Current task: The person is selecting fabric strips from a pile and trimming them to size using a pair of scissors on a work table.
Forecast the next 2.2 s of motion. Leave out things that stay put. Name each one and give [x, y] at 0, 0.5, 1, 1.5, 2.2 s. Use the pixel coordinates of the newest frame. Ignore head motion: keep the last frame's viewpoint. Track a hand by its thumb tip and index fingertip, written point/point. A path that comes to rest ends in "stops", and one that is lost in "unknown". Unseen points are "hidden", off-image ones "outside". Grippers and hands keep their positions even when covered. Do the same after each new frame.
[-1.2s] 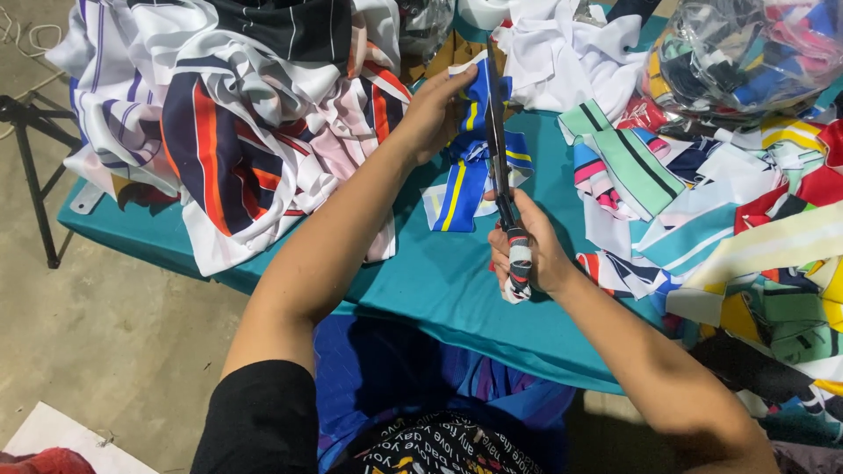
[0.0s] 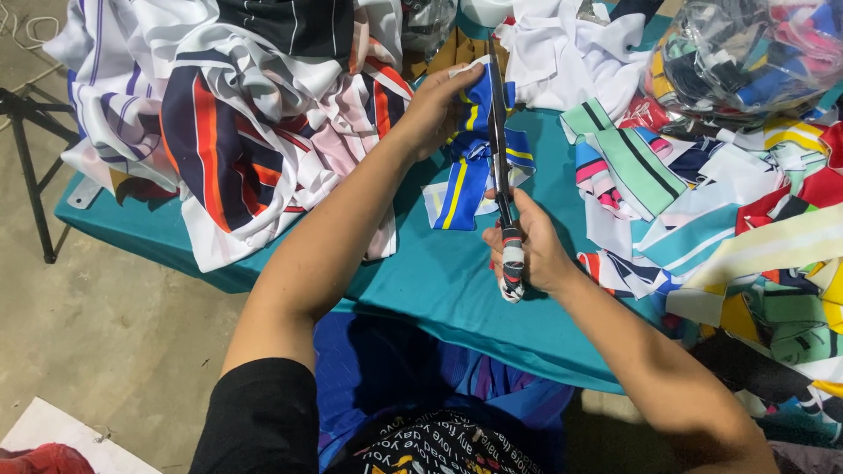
large scissors with fabric-wrapped handles: [502, 178] [501, 177] [501, 176] [505, 172] [574, 134]
blue fabric strip with yellow stripe: [474, 118] [474, 121] [473, 122] [473, 128] [490, 141]
left hand: [479, 71]/[488, 79] [482, 75]/[490, 82] [482, 78]/[491, 85] [485, 89]/[494, 97] [507, 116]/[496, 133]
right hand: [485, 231]/[481, 199] [485, 231]/[481, 198] [484, 231]/[480, 198] [490, 218]/[484, 190] [560, 190]/[584, 140]

